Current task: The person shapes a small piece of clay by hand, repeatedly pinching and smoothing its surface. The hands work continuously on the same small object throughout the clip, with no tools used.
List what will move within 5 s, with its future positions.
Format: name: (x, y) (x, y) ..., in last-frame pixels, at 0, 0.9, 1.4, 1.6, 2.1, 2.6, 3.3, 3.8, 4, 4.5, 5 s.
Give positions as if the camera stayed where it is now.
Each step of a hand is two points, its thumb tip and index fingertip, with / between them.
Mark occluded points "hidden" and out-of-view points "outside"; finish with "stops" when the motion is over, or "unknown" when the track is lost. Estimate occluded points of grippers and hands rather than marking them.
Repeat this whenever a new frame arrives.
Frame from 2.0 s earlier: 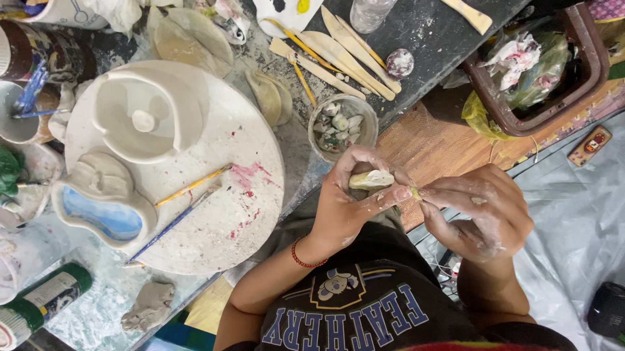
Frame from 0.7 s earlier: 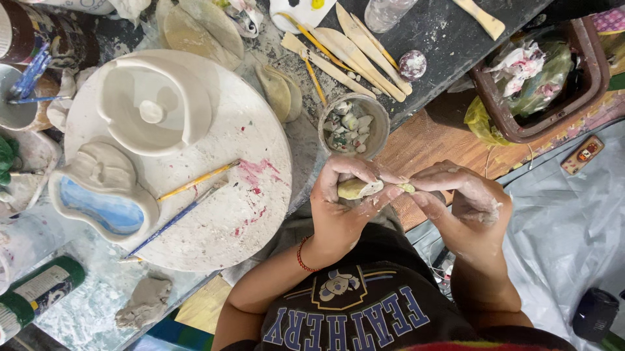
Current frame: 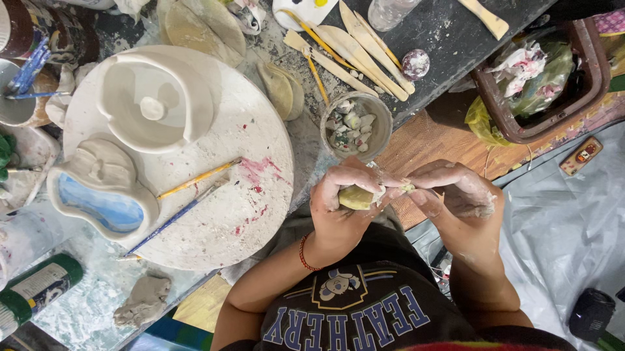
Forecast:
yellow-green clay lump: (357, 197) (353, 189) (363, 208) (367, 207) (356, 192) (355, 189) (353, 177) (351, 187) (349, 189) (308, 224) (281, 294)
tiny yellow-green clay piece: (407, 185) (400, 186) (396, 177) (395, 176) (399, 175) (398, 173) (397, 179) (397, 182) (395, 184) (354, 227) (331, 307)
left hand: (394, 193)/(371, 184) (389, 190)/(365, 179) (378, 196)/(377, 190) (385, 198)/(378, 187) (378, 186)/(367, 178) (385, 183)/(368, 177) (386, 180)/(364, 169) (386, 186)/(361, 178) (384, 188)/(358, 181) (346, 219)/(312, 213) (323, 289)/(287, 286)
right hand: (412, 193)/(417, 182) (408, 190)/(414, 180) (400, 181)/(409, 178) (402, 180)/(407, 177) (406, 175)/(412, 173) (407, 174)/(413, 174) (408, 183)/(421, 170) (399, 187)/(415, 178) (393, 186)/(410, 177) (352, 232)/(370, 238) (334, 308)/(338, 337)

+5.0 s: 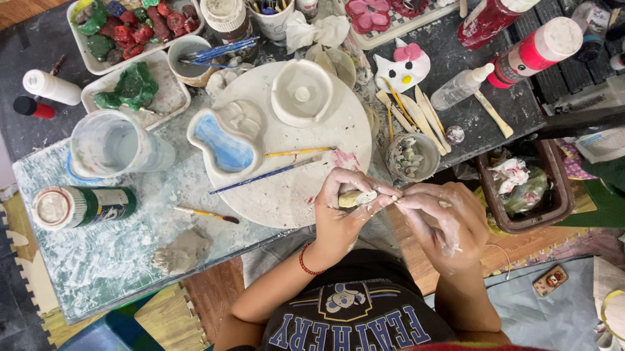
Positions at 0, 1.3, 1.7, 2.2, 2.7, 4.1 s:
yellow-green clay lump: (355, 198) (358, 200) (357, 202) (355, 209) (361, 202) (393, 173)
tiny yellow-green clay piece: (396, 198) (394, 207) (393, 212) (395, 216) (398, 214) hidden
left hand: (386, 198)/(364, 189) (388, 210)/(366, 196) (384, 212)/(365, 198) (388, 219)/(366, 203) (388, 212)/(371, 198) (378, 172)/(393, 166)
right hand: (398, 199)/(409, 197) (406, 215)/(415, 206) (396, 220)/(406, 211) (399, 219)/(407, 209) (402, 217)/(410, 209) (396, 189)/(402, 181)

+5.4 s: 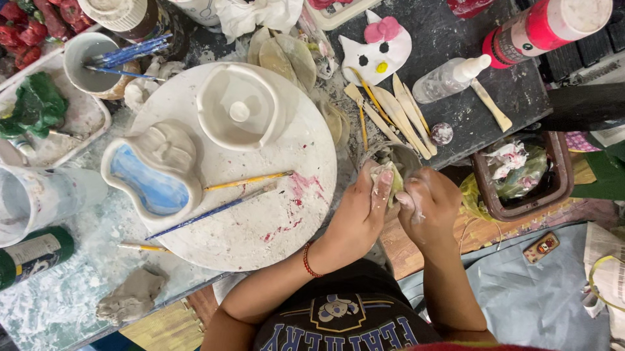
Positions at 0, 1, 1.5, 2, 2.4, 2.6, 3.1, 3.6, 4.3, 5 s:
yellow-green clay lump: (389, 181) (388, 182) (373, 174) (363, 191) (360, 197) (360, 201) (342, 203) (338, 196) (341, 196) (343, 206)
tiny yellow-green clay piece: hidden hidden (412, 178) (402, 196) (399, 197) (399, 199) (381, 200) (371, 194) (378, 194) (383, 197)
left hand: (388, 180)/(384, 177) (384, 173)/(389, 177) (376, 177)/(384, 173) (391, 199)/(397, 188) (390, 201)/(395, 202) (392, 205)/(395, 200) (371, 203)/(380, 200) (360, 196)/(372, 191) (366, 195)/(375, 186) (374, 200)/(381, 196)
right hand: (392, 185)/(406, 186) (418, 184)/(409, 193) (415, 182)/(409, 170) (406, 195)/(415, 195) (405, 196)/(412, 193) (407, 198)/(416, 195) (395, 195)/(404, 190) (376, 197)/(387, 189) (386, 194)/(397, 188) (391, 203)/(400, 194)

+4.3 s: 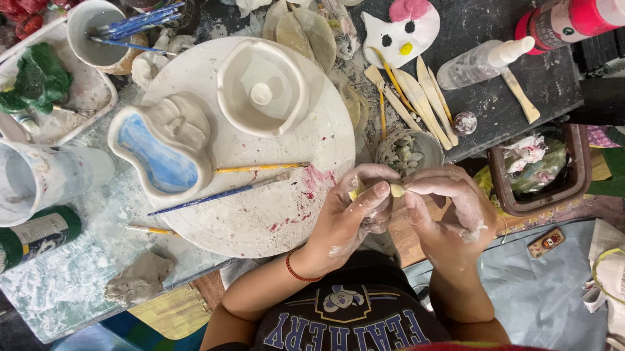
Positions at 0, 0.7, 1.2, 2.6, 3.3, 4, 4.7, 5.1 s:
yellow-green clay lump: (355, 189) (357, 199) (355, 200) (334, 192) (339, 193) (354, 193) (406, 180) (409, 167)
tiny yellow-green clay piece: (396, 189) (400, 193) (399, 193) (370, 176) (376, 176) (399, 183) hidden hidden
left hand: (384, 190)/(393, 180) (390, 195)/(397, 191) (390, 196)/(394, 191) (363, 181)/(368, 176) (370, 184)/(371, 180) (389, 190)/(385, 181) (391, 179)/(402, 163) (412, 176)/(409, 146)
right hand: (405, 191)/(418, 185) (410, 199)/(421, 191) (406, 197)/(422, 189) (392, 171)/(399, 172) (382, 181)/(389, 180) (399, 181)/(408, 169) (397, 196)/(412, 179) (407, 186)/(430, 177)

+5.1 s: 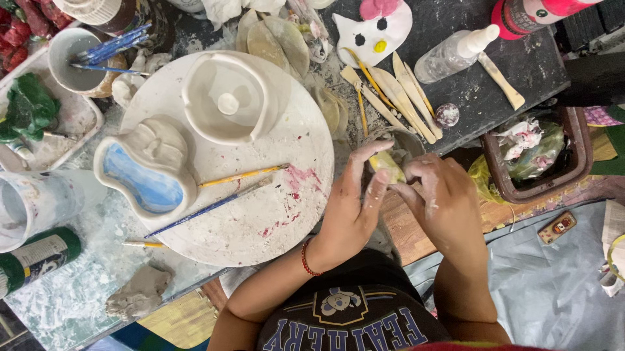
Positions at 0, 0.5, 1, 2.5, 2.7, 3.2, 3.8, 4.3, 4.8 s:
yellow-green clay lump: (387, 167) (389, 179) (391, 175) (397, 167) (408, 155) (412, 157) (405, 158) stops
left hand: (387, 177)/(382, 146) (377, 168)/(381, 159) (376, 167)/(382, 160) (386, 161)/(385, 145) (400, 169)/(395, 129) (400, 167)/(404, 146) (399, 178)/(405, 147) stops
right hand: (390, 185)/(411, 174) (398, 177)/(406, 180) (416, 174)/(412, 182) (411, 167)/(399, 165) (420, 160)/(418, 149) (417, 157)/(418, 146) (406, 174)/(421, 167) (400, 178)/(410, 171) (406, 175)/(416, 169)

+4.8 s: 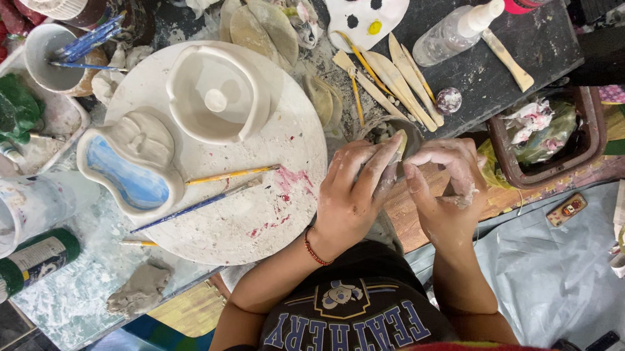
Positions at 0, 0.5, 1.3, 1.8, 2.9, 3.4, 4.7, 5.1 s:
yellow-green clay lump: (399, 146) (402, 146) (417, 163) (422, 153) (429, 151) (429, 159) (418, 162) (418, 160)
left hand: (392, 171)/(398, 138) (394, 170)/(399, 138) (400, 179)/(412, 141) (404, 161)/(408, 140) (405, 174)/(408, 154) (405, 179)/(403, 163) (405, 185)/(409, 152) (408, 183)/(407, 153)
right hand: (404, 166)/(415, 158) (407, 161)/(417, 158) (409, 168)/(417, 149) (415, 150)/(425, 138) (438, 154)/(431, 144) (426, 163)/(442, 159) (426, 165)/(447, 161) (438, 172)/(450, 172)

